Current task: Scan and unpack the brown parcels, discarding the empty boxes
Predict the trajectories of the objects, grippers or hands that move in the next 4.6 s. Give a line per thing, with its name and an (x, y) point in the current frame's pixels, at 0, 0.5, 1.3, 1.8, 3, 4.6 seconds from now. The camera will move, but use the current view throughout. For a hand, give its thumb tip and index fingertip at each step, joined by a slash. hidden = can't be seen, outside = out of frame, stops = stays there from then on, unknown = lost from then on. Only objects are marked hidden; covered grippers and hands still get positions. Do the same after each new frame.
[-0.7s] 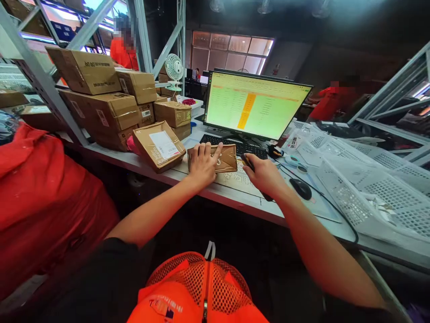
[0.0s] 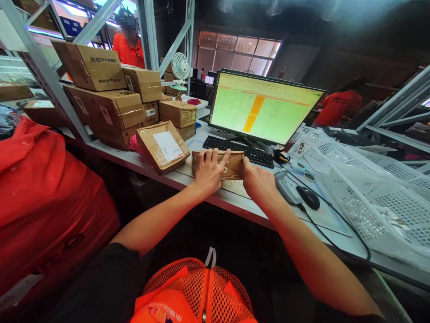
brown cardboard box with beauty logo: (222, 165) (220, 159) (227, 164) (228, 171) (226, 175) (242, 227)
black and yellow utility knife: (258, 169) (272, 175) (262, 165) (258, 182) (264, 190) (264, 190)
left hand: (216, 175)/(228, 150) (212, 174)/(217, 141) (213, 177)/(208, 146) (221, 173)/(216, 152) (232, 171)/(231, 160) unknown
right hand: (251, 172)/(245, 161) (259, 178)/(252, 170) (267, 171)/(259, 170) (254, 182)/(255, 178) (229, 148)/(239, 158) (323, 293)/(307, 216)

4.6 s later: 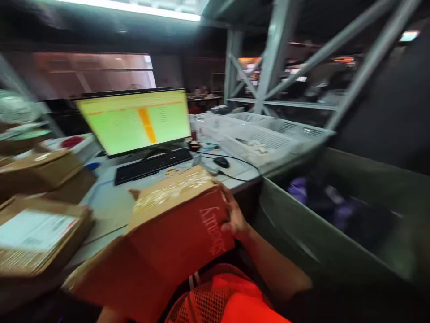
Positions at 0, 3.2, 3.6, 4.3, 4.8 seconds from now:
white product box: hidden (131, 184) (143, 191) (136, 175) (141, 175)
gray handheld barcode scanner: (210, 166) (210, 166) (203, 164) (193, 164) (184, 178)

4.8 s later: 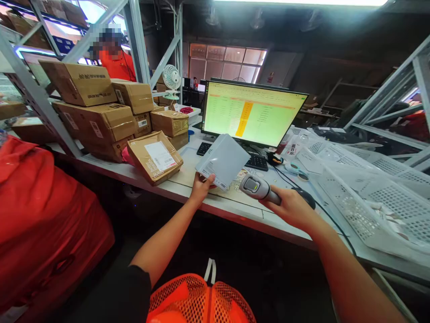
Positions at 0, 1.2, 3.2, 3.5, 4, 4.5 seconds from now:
white product box: (223, 161) (220, 175) hidden hidden hidden hidden
gray handheld barcode scanner: (259, 188) (280, 185) (280, 185) (275, 181) stops
brown parcel with white shipping labels: (155, 157) (155, 157) (155, 157) (183, 164) (218, 165) (218, 165)
left hand: (216, 173)/(208, 170) (206, 188)/(201, 173) (155, 163)/(134, 155) (181, 183)/(157, 162) (211, 183)/(194, 159) (212, 184)/(194, 160)
right hand: (263, 199)/(264, 198) (241, 165)/(243, 162) (291, 194)/(293, 191) (271, 186)/(281, 183) (271, 186)/(277, 184) (272, 192)/(277, 189)

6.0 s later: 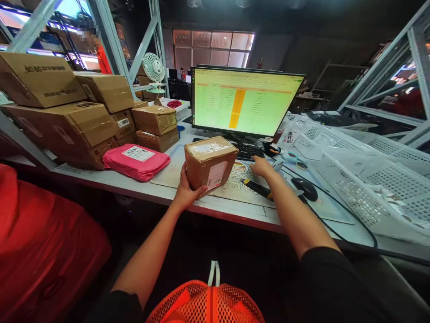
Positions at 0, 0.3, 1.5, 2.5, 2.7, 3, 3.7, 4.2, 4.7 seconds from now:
brown parcel with white shipping labels: (210, 163) (212, 165) (212, 165) (212, 166) (212, 167) (213, 166) (222, 171) stops
left hand: (207, 187)/(186, 162) (207, 187)/(185, 162) (207, 186)/(186, 162) (207, 187)/(186, 162) (207, 187)/(187, 162) (207, 193)/(186, 163) (215, 178)/(214, 151) (207, 183)/(194, 158) (206, 188)/(194, 161)
right hand: (253, 164)/(254, 157) (247, 161)/(247, 158) (301, 181)/(306, 176) (301, 183)/(303, 182) (301, 183)/(303, 182) (303, 181)/(306, 180) (268, 178)/(267, 176) (277, 180)/(285, 176) (272, 180)/(281, 177)

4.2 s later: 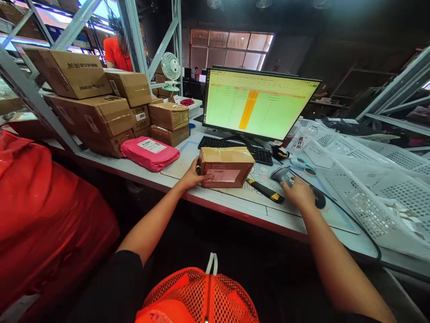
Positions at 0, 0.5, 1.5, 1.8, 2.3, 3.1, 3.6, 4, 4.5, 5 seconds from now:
black and yellow utility knife: (265, 190) (265, 190) (241, 182) (237, 182) (286, 203) (281, 208) (270, 177) (207, 159) (225, 164) (240, 181)
gray handheld barcode scanner: (283, 177) (281, 177) (287, 188) stops
brown parcel with white shipping labels: (226, 167) (227, 169) (205, 170) (205, 171) (206, 167) (225, 183) (228, 184) (229, 185) (230, 184) (212, 177)
left hand: (213, 177)/(203, 153) (212, 182)/(202, 157) (209, 183)/(218, 156) (208, 184)/(217, 157) (200, 178)/(184, 148) (207, 197)/(200, 163) (206, 194)/(207, 161) (206, 194)/(209, 164) (206, 193)/(207, 162) (194, 183)/(191, 152)
right hand: (282, 182)/(291, 179) (277, 182)/(286, 181) (248, 186)/(241, 171) (242, 189)/(235, 174) (275, 203)/(272, 193) (274, 197)/(266, 186) (273, 175)/(263, 163) (222, 157)/(213, 156) (240, 165)/(240, 166) unknown

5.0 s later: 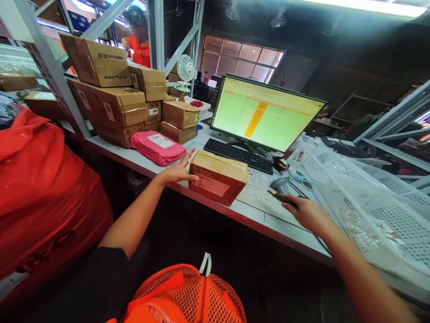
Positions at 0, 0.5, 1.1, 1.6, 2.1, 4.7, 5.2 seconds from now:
black and yellow utility knife: (253, 184) (260, 198) stops
left hand: (201, 181)/(200, 151) (227, 178)/(218, 169) (227, 179)/(216, 172) (220, 174)/(219, 164) (222, 187)/(222, 177) unknown

